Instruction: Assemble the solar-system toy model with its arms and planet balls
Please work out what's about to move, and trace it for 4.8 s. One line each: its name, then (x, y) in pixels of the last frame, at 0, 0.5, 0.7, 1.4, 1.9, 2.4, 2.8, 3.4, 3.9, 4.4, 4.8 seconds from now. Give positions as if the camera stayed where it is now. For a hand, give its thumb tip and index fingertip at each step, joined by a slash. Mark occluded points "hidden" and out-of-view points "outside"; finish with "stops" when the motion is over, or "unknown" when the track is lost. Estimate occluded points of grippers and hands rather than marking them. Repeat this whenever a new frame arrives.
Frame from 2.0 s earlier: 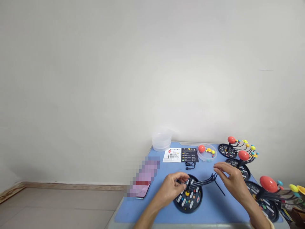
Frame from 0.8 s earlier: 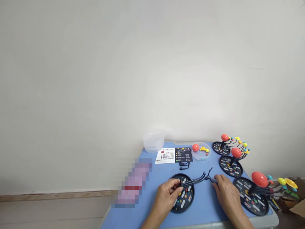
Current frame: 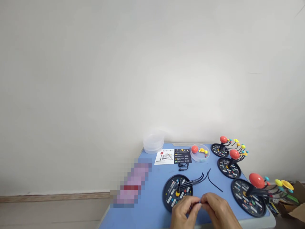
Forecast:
long curved black arm: (213, 183) (211, 180) (210, 179) (205, 174) (208, 178) (217, 174) (212, 176) (213, 181) stops
small black arm connector: (200, 202) (196, 202) (195, 201) (194, 191) (193, 190) (191, 188) (191, 189) stops
left hand: (201, 205)/(203, 204) (193, 202)/(195, 201) (194, 202)/(194, 200) (193, 190)/(192, 189) (190, 189)/(191, 190) (190, 188)/(190, 188) (189, 186)/(191, 190) (188, 186)/(190, 191) (188, 185)/(190, 191) (188, 186)/(190, 192) (189, 186)/(192, 194)
right hand: (204, 203)/(202, 213) (222, 186)/(214, 187) (221, 184)/(213, 185) (203, 177)/(201, 180) (204, 181)/(201, 182) (212, 176)/(211, 176) (206, 180)/(205, 182) (202, 186)/(203, 186) stops

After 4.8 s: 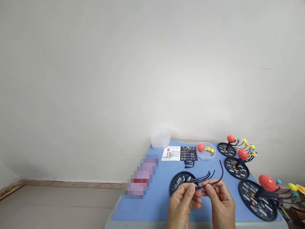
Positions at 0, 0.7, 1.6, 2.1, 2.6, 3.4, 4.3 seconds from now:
long curved black arm: (219, 181) (217, 180) (213, 178) (201, 168) stops
small black arm connector: (198, 188) (197, 190) (197, 191) (188, 181) (186, 174) stops
left hand: (195, 184)/(198, 192) (200, 190)/(200, 192) (200, 191)/(199, 193) (193, 184)/(189, 184) (186, 175)/(186, 173) (189, 176)/(189, 176) (189, 177)/(189, 175)
right hand: (207, 185)/(207, 185) (208, 185)/(207, 185) (207, 182)/(205, 183) (206, 178)/(205, 168) (213, 186)/(212, 187) (212, 190)/(211, 191) (212, 190)/(210, 191)

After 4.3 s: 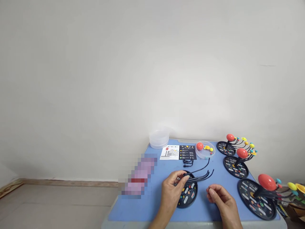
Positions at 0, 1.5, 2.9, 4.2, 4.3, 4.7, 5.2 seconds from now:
long curved black arm: (200, 169) (199, 164) (200, 167) (188, 177) (188, 178) (200, 178) (201, 174)
left hand: (187, 176)/(187, 175) (187, 174)/(186, 173) (189, 177)/(187, 176) (183, 183)/(184, 176) (185, 182)/(185, 177) (187, 181)/(188, 179) (188, 179)/(188, 179)
right hand: (210, 189)/(208, 190) (191, 205)/(185, 205) (193, 189)/(185, 182) (190, 179)/(181, 171) (193, 179)/(181, 168) (220, 179)/(219, 172) (208, 176)/(209, 159)

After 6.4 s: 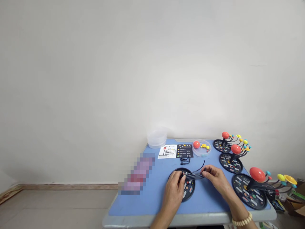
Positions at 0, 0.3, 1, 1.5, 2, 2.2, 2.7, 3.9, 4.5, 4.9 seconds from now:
right hand: (202, 172)/(201, 173) (202, 170)/(199, 166) (202, 171)/(199, 170) (201, 171)/(198, 170) (201, 171)/(198, 171) (201, 171)/(199, 171) (200, 171)/(199, 171) (200, 171)/(198, 172) (200, 174)/(199, 172) (201, 175)/(201, 170)

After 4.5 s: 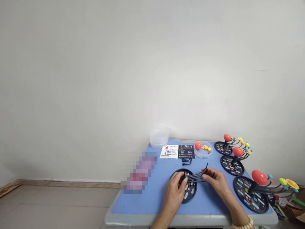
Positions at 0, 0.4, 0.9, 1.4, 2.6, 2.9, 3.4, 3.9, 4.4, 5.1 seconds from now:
medium curved black arm: (187, 163) (187, 163) (187, 163) (187, 163) (187, 163) (188, 163) (187, 164) (189, 162) (193, 169) (194, 176)
left hand: (186, 177)/(187, 177) (185, 178)/(186, 175) (186, 177)/(187, 178) (185, 177)/(187, 178) (179, 170)/(182, 166) (182, 162)/(185, 164) (183, 163)/(187, 165) (185, 163)/(187, 161) (189, 173)/(190, 173) (186, 180)/(188, 175)
right hand: (202, 175)/(201, 173) (204, 176)/(203, 171) (206, 172)/(205, 173) (205, 173)/(205, 174) (211, 176)/(211, 170) (216, 181)/(217, 175) (215, 182)/(216, 175) (215, 182)/(214, 177) stops

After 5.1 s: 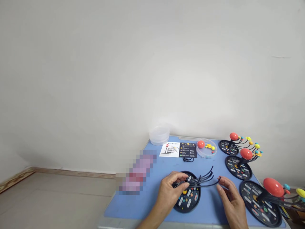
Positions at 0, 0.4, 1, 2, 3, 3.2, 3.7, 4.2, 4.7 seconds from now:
short curved black arm: (188, 160) (188, 160) (190, 163) (195, 175) (195, 178) stops
left hand: (186, 184)/(189, 178) (181, 167)/(182, 164) (185, 161)/(188, 164) (188, 181)/(192, 181) (188, 182)/(191, 182) (189, 183)/(191, 181) (188, 183)/(190, 178) (187, 181)/(189, 184) (187, 181)/(190, 184)
right hand: (219, 186)/(218, 180) (219, 186)/(219, 180) (218, 187)/(218, 181) (218, 187)/(218, 181) (223, 190)/(226, 182) (208, 193)/(208, 182) (201, 178)/(199, 174) (203, 179)/(199, 177) (204, 179)/(199, 176)

